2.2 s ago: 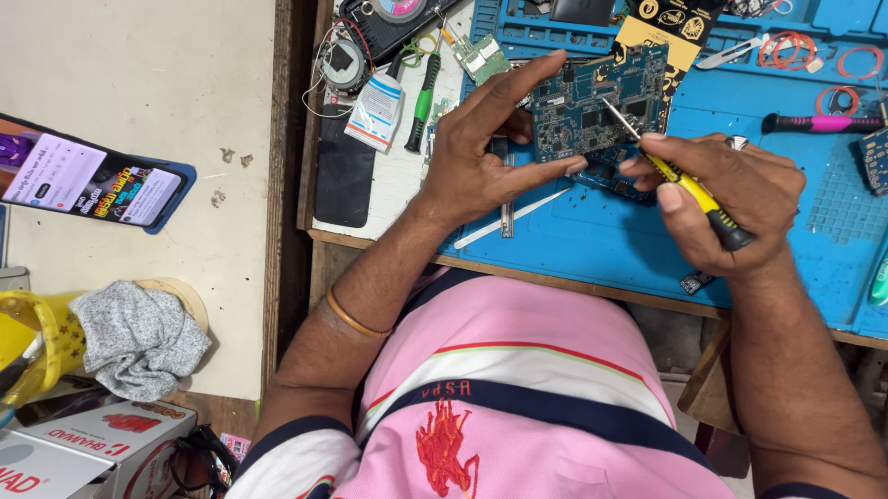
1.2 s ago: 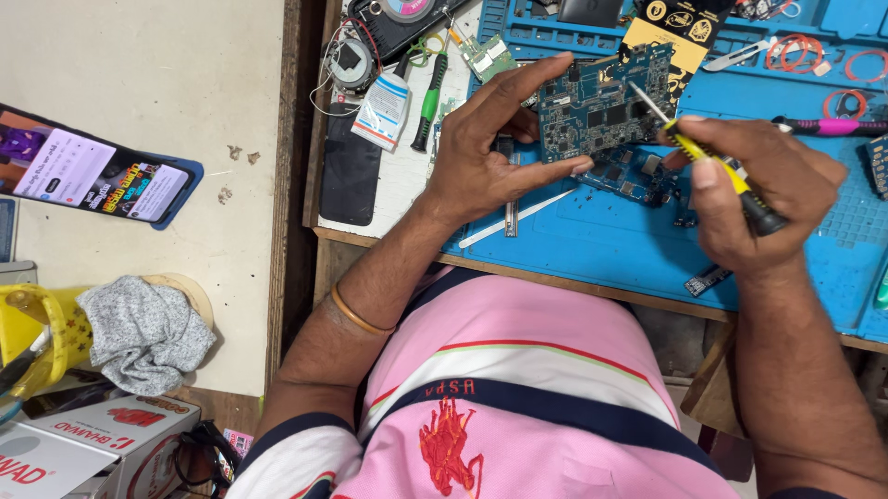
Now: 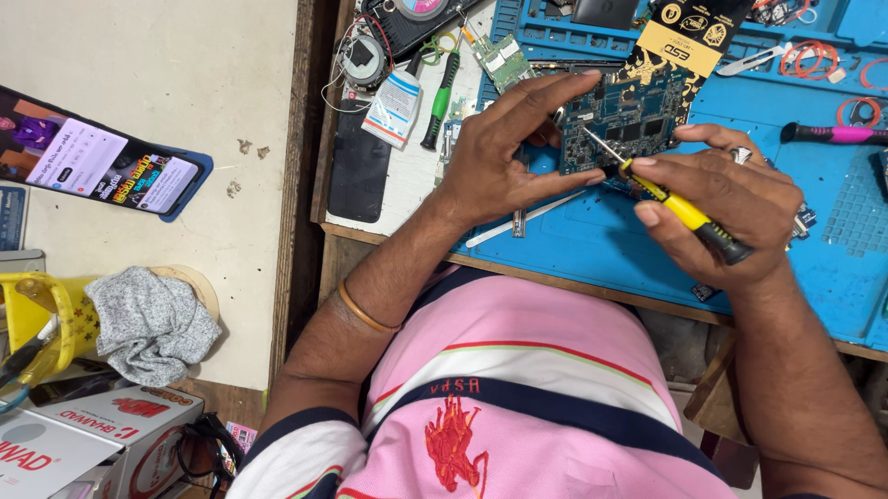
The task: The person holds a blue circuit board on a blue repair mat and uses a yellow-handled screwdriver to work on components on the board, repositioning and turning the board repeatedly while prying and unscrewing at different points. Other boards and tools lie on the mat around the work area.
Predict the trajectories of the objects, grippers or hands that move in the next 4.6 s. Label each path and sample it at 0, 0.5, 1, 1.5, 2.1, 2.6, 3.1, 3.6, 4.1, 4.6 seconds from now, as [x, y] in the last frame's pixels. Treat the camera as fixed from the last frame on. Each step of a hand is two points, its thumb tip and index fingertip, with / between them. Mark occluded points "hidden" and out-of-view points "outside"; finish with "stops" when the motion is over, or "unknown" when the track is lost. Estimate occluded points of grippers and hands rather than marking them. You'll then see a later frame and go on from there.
large blue circuit board: [620, 122] [624, 129] [625, 130] [622, 132] [622, 126] [605, 115] [603, 99] [596, 98] [605, 111] [606, 111]
yellow-handled screwdriver: [669, 198] [689, 193] [684, 196] [673, 198] [647, 201] [779, 163] [754, 175] [749, 184] [749, 168] [751, 182]
left hand: [598, 182]/[589, 78] [598, 186]/[596, 81] [598, 190]/[597, 83] [594, 202]/[591, 81] [592, 197]/[588, 79] [577, 181]/[561, 70] [580, 168]/[554, 59] [577, 168]/[551, 56] [577, 183]/[561, 64] [579, 180]/[564, 65]
right hand: [637, 195]/[644, 164] [656, 188]/[658, 162] [654, 186]/[656, 162] [639, 188]/[644, 166] [623, 199]/[634, 180] [759, 175]/[777, 128] [727, 163]/[736, 130] [721, 157]/[720, 143] [723, 153]/[738, 124] [726, 154]/[724, 146]

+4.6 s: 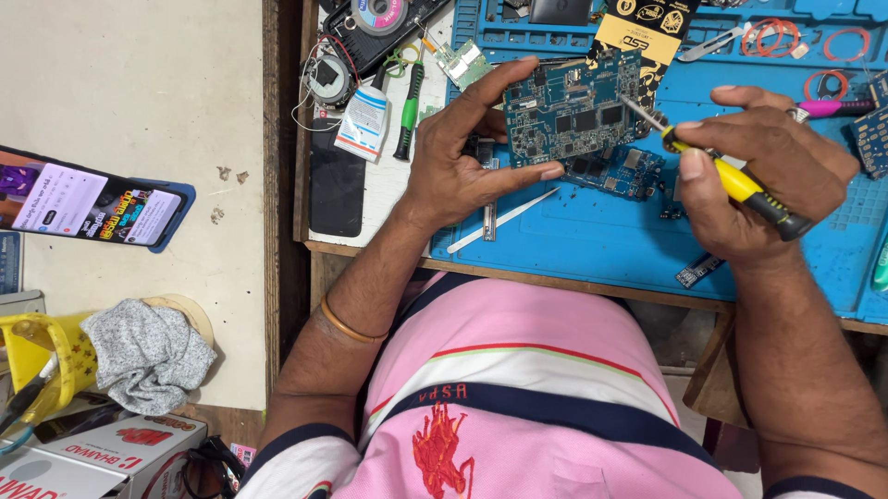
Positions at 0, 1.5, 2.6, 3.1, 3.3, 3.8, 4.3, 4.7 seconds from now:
large blue circuit board: [572, 109] [567, 105] [562, 102] [556, 99] [557, 93] [558, 96] [551, 100] [547, 115]
yellow-handled screwdriver: [719, 169] [696, 177] [706, 172] [725, 133] [728, 129] [735, 122] [763, 116] [858, 109]
left hand: [554, 179]/[525, 69] [554, 177]/[522, 67] [554, 171]/[517, 62] [543, 161]/[509, 52] [546, 158]/[512, 48] [547, 160]/[516, 51] [544, 164]/[508, 60] [540, 175]/[500, 74]
right hand: [692, 144]/[690, 135] [668, 154]/[667, 142] [675, 150]/[673, 136] [688, 131]/[684, 121] [690, 130]/[685, 119] [686, 130]/[691, 120] [711, 113]/[717, 107] [809, 119]/[811, 108]

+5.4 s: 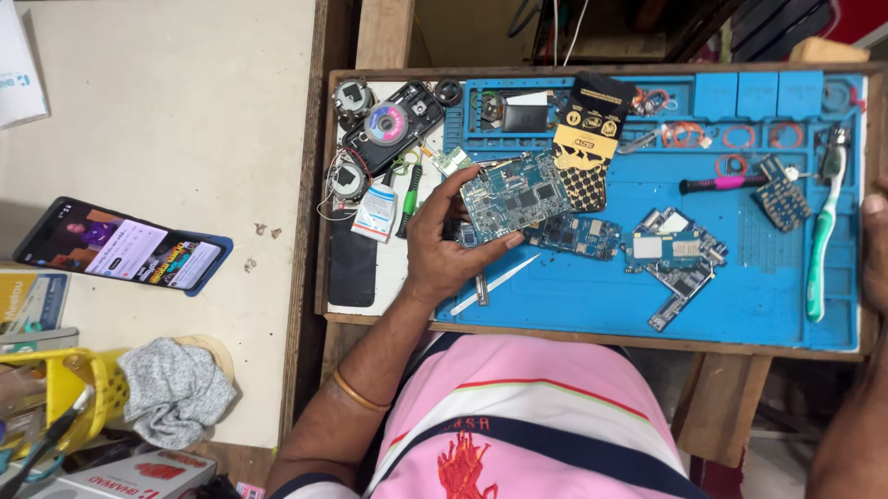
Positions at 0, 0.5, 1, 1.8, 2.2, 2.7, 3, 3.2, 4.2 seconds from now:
large blue circuit board: [513, 197] [529, 179] [559, 158] [550, 173] [538, 166] [549, 191] [541, 169] [542, 140] [545, 162]
yellow-handled screwdriver: hidden hidden [736, 169] [840, 195] [877, 204] outside [855, 209] [824, 192] [679, 242]
left hand: [515, 239]/[476, 166] [532, 227]/[496, 138] [556, 201]/[538, 114] [548, 215]/[528, 135] [538, 207]/[512, 127] [551, 234]/[523, 156] [540, 212]/[511, 132] [536, 186]/[505, 108] [543, 206]/[510, 128]
right hand: [870, 186]/[844, 180] [860, 201]/[851, 189] [702, 173]/[697, 150] outside/[831, 160] outside/[863, 153] [866, 216]/[868, 200] [848, 177]/[850, 151] [760, 187]/[754, 153] [669, 238]/[651, 213]

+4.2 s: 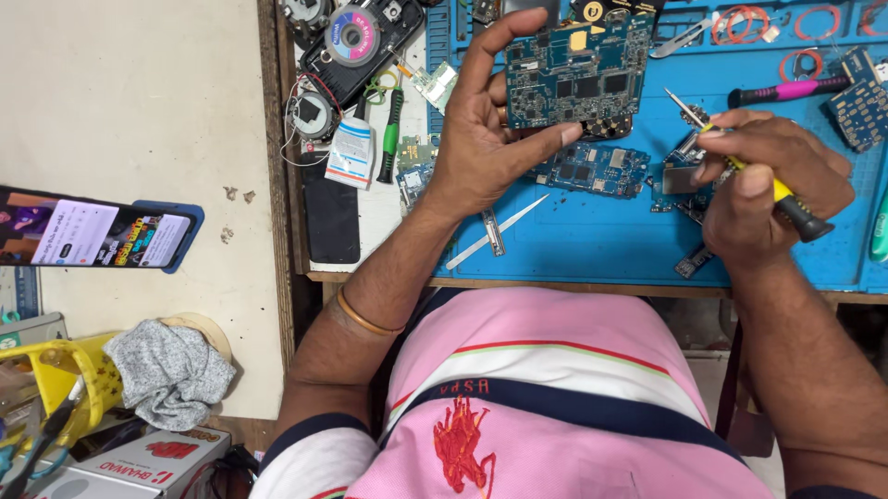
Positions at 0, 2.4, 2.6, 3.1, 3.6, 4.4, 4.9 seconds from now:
large blue circuit board: [576, 75] [624, 141] [644, 125] [674, 110] [645, 139] [614, 123] [606, 129]
yellow-handled screwdriver: [752, 169] [705, 150] [721, 147] [753, 135] [728, 143] [714, 107] [705, 114]
left hand: [573, 134]/[528, 30] outside/[781, 482] [720, 435]/[670, 376] [566, 104]/[565, 28] [602, 202]/[606, 82] [571, 191]/[573, 70] [561, 190]/[570, 74]
right hand: [741, 167]/[713, 134] [672, 139]/[661, 141] [688, 134]/[673, 134] [720, 108]/[686, 118] [691, 124]/[667, 121] [623, 185]/[703, 71] [612, 181]/[687, 81]

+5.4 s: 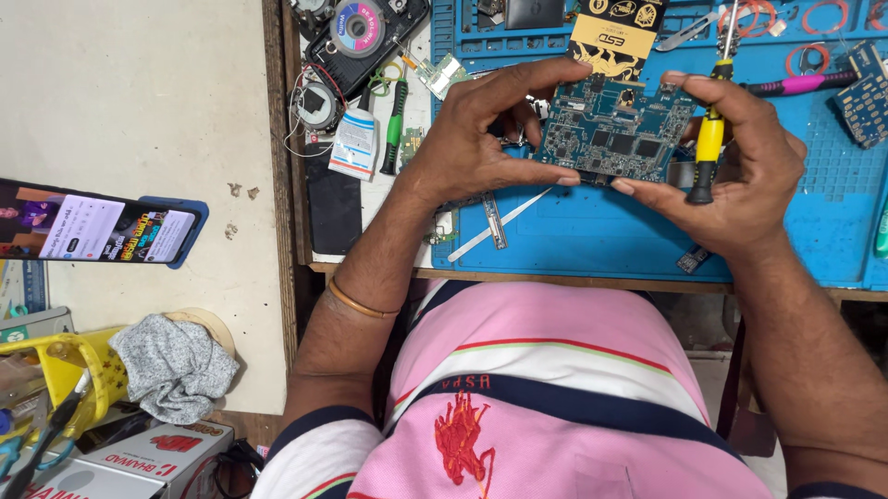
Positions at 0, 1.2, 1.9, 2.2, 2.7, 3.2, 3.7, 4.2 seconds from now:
large blue circuit board: [613, 129] [611, 105] [606, 90] [604, 85] [598, 73] stops
yellow-handled screwdriver: [716, 111] [731, 102] [684, 188] [695, 184] [730, 166] [718, 173] [685, 172] [694, 188]
left hand: [567, 192]/[578, 72] [572, 169]/[566, 60] [581, 156]/[563, 45] [582, 157]/[562, 47] [576, 147]/[549, 39] [576, 145]/[546, 39] [576, 146]/[546, 43] [582, 146]/[553, 43]
right hand: [617, 184]/[687, 86] [639, 163]/[722, 69] [652, 174]/[660, 152] [665, 168]/[669, 149] [703, 148]/[698, 130] [693, 151]/[694, 125] [657, 169]/[670, 145] [660, 168]/[668, 153]

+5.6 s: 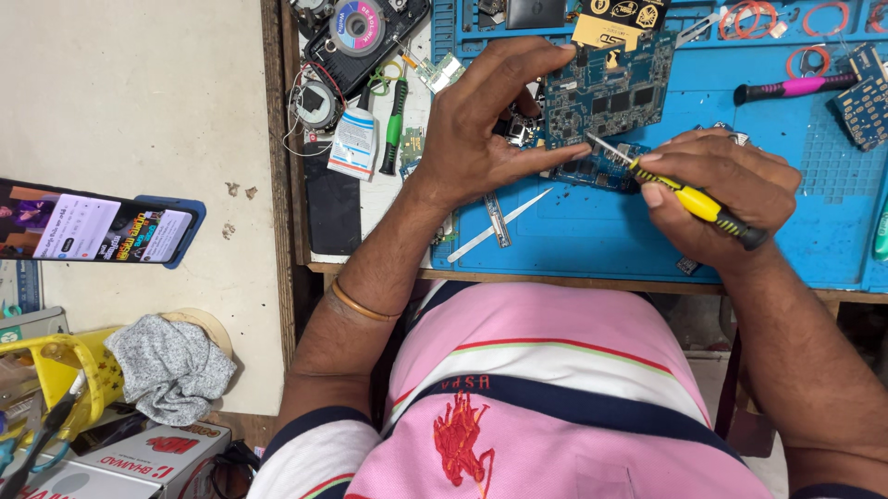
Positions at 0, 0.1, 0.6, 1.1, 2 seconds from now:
large blue circuit board: [605, 93] [612, 103] [615, 112] [615, 111] [618, 118]
left hand: [584, 158]/[570, 55] [585, 165]/[574, 63] [587, 166]/[581, 68] [586, 170]/[579, 66] [589, 175]/[582, 73]

